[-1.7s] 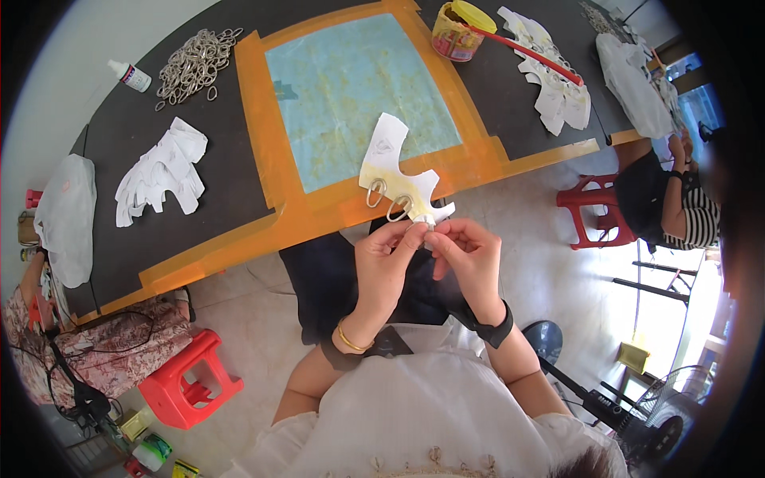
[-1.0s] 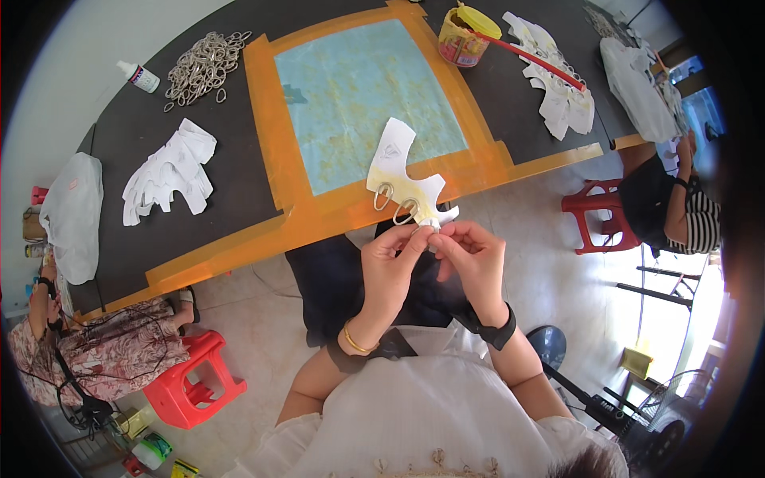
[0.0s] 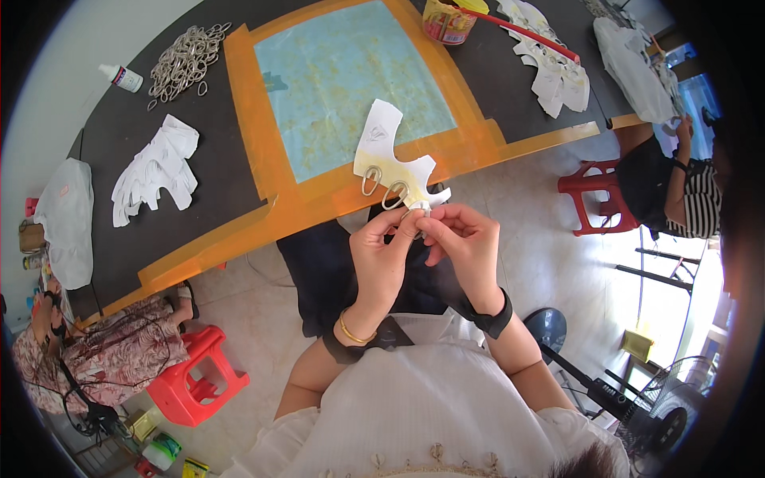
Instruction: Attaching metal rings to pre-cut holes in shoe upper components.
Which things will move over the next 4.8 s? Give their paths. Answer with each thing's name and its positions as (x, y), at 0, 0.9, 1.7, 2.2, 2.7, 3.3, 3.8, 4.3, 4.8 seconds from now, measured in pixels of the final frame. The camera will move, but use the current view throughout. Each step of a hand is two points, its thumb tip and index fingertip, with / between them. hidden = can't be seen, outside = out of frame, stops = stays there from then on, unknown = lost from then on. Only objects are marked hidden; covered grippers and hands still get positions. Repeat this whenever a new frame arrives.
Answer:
white shoe upper piece with metal rings: (409, 179) (412, 177) (416, 174) (417, 179) (410, 189) (410, 192) (411, 189) (407, 194) (410, 198)
left hand: (415, 216)/(415, 209) (416, 207)/(423, 205) (416, 210)/(421, 208) (416, 214)/(421, 211) (423, 221)/(420, 216) (415, 216)/(421, 219) (424, 223)/(422, 212) (412, 231)/(412, 221) (415, 235)/(410, 225)
right hand: (426, 218)/(426, 219) (434, 224)/(433, 233) (430, 221)/(433, 227) (432, 223)/(432, 219) (428, 235)/(431, 233) (423, 228)/(420, 230) (434, 221)/(423, 223) (470, 206)/(478, 190) (433, 227)/(445, 181)

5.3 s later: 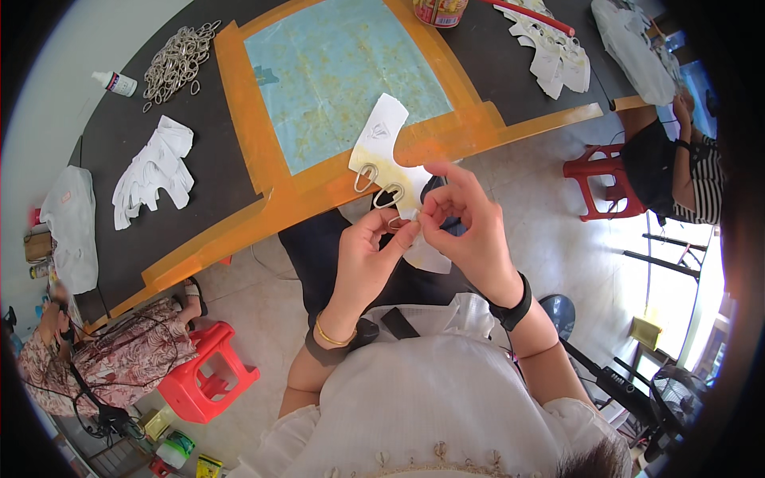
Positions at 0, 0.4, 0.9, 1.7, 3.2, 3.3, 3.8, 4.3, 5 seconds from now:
white shoe upper piece with metal rings: (406, 189) (411, 198) (409, 195) (401, 202) (395, 179) (391, 173) (318, 76) (321, 50) (321, 51)
left hand: (414, 228)/(410, 218) (415, 225)/(417, 212) (416, 223)/(422, 204) (403, 238)/(404, 227) (386, 224)/(390, 184) (384, 225)/(389, 184) (282, 67)/(312, 43) (287, 51)/(302, 35) (295, 65)/(302, 54)
right hand: (427, 219)/(429, 169) (441, 204)/(443, 161) (440, 207)/(444, 167) (418, 185)/(412, 150) (401, 124)/(378, 111) (400, 121)/(376, 110) (305, 6)/outside (315, 13)/(305, 13) (318, 20)/(294, 13)

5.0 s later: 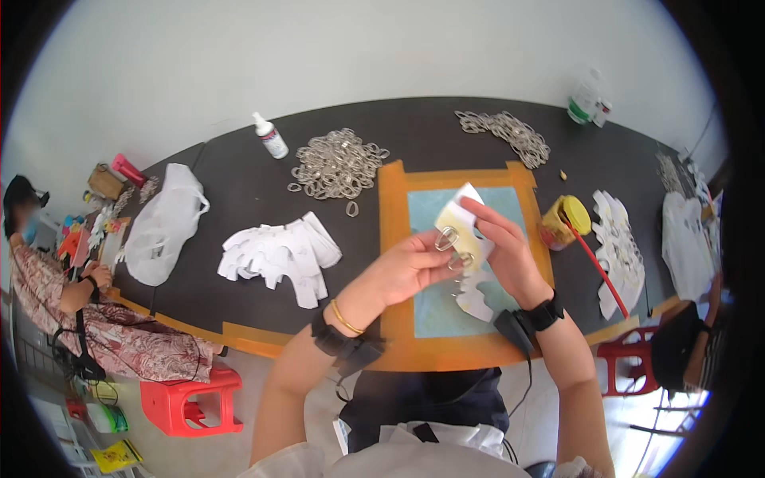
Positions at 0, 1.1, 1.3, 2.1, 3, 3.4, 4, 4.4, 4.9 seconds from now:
white shoe upper piece with metal rings: (471, 251) (450, 247) (451, 249) (480, 178) (456, 143) (451, 144) (448, 148) (461, 142) (456, 149)
left hand: (447, 251)/(454, 242) (436, 234)/(445, 226) (439, 240)/(449, 232) (413, 151)/(450, 155) (436, 160)/(452, 164) (441, 167)/(454, 166) (450, 171)/(456, 170) (446, 169)/(453, 163) (440, 173)/(444, 171)
right hand: (481, 229)/(461, 204) (468, 231)/(472, 192) (466, 235)/(467, 198) (495, 145)/(499, 96) (468, 175)/(469, 165) (464, 176)/(468, 166) (467, 173)/(475, 169) (471, 171)/(478, 164) (469, 183)/(477, 170)

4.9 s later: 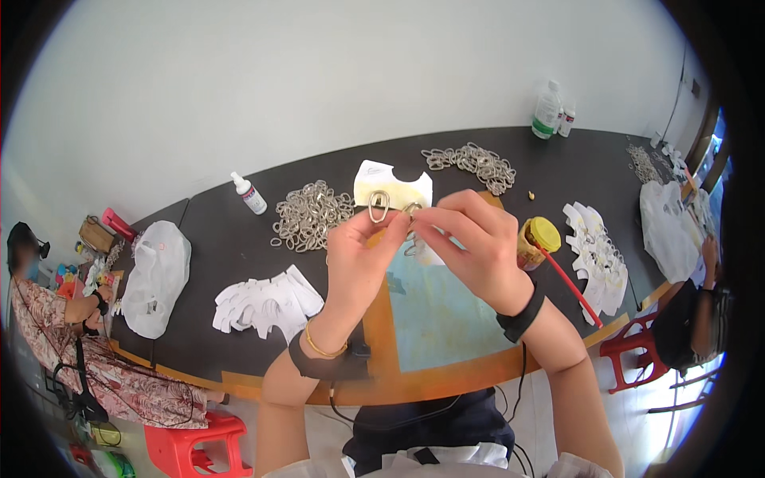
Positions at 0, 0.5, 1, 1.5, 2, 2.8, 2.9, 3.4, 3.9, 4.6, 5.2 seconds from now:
white shoe upper piece with metal rings: (411, 197) (412, 193) (419, 212) (410, 200) (417, 201) (414, 203) (417, 209) (407, 200) (415, 201) (415, 208) (423, 207)
left hand: (400, 220)/(404, 217) (407, 219)/(404, 218) (406, 215)/(408, 203) (402, 218)/(402, 200) (405, 221)/(407, 199) (406, 219)/(410, 205) (405, 218)/(408, 207) (405, 220)/(406, 207) (409, 221)/(407, 206) (408, 223)/(404, 207) (417, 232)/(418, 217)
right hand: (425, 226)/(428, 215) (424, 222)/(433, 217) (429, 210)/(430, 209) (424, 219)/(427, 210) (424, 220)/(432, 215) (426, 216)/(433, 211) (429, 212)/(436, 206) (424, 217)/(423, 206) (424, 223)/(432, 216) (427, 220)/(434, 217) (431, 222)/(436, 217)

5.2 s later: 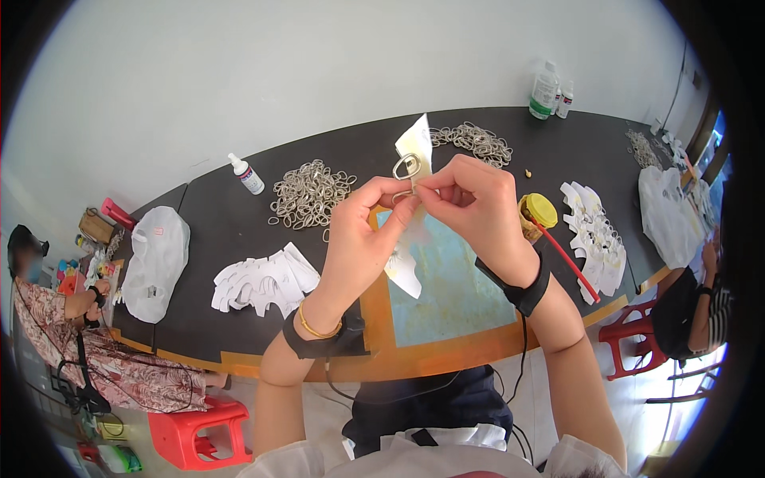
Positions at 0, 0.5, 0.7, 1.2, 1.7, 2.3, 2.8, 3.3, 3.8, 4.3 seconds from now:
white shoe upper piece with metal rings: (418, 179) (415, 179) (420, 175) (404, 177) (407, 182) (412, 180) (420, 186) (414, 204) (391, 172) (391, 173)
left hand: (414, 204)/(414, 189) (412, 200)/(407, 194) (414, 203)/(408, 196) (394, 179)/(395, 178) (400, 185)/(399, 183) (406, 188)/(405, 188) (411, 198)/(410, 190) (404, 190)/(403, 198) (370, 173)/(369, 175) (385, 183)/(387, 181)
right hand: (427, 194)/(432, 188) (424, 194)/(429, 190) (425, 198)/(432, 194) (419, 188)/(422, 186) (416, 183)/(419, 185) (421, 188)/(433, 187) (425, 184)/(437, 165) (419, 192)/(431, 178) (407, 189)/(414, 184) (401, 194)/(407, 191)

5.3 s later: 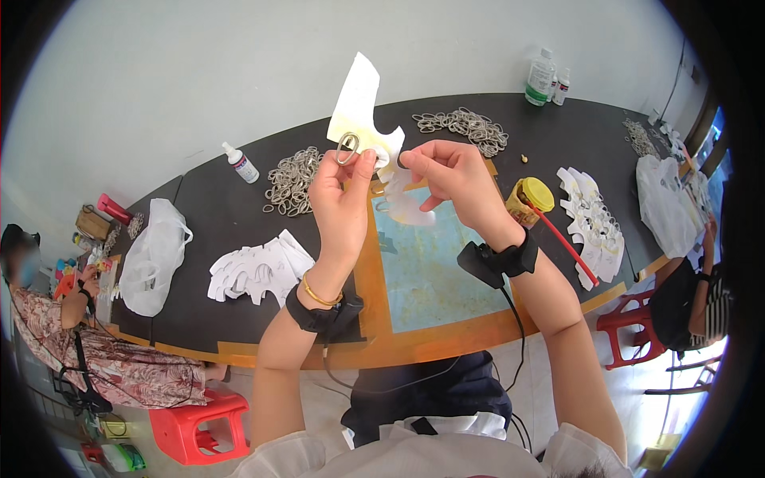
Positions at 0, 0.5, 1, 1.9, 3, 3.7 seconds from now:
white shoe upper piece with metal rings: (385, 155) (395, 162) (391, 154) (368, 145) (388, 154) (393, 159)
left hand: (371, 155)/(368, 165) (386, 165)/(376, 169) (386, 162)/(380, 169) (355, 149)/(350, 158) (376, 156)/(372, 165) (387, 173)/(375, 176)
right hand: (407, 161)/(409, 170) (402, 167)/(402, 182) (406, 169)/(410, 183) (405, 172)/(397, 184) (404, 170)/(400, 182) (403, 164)/(394, 187)

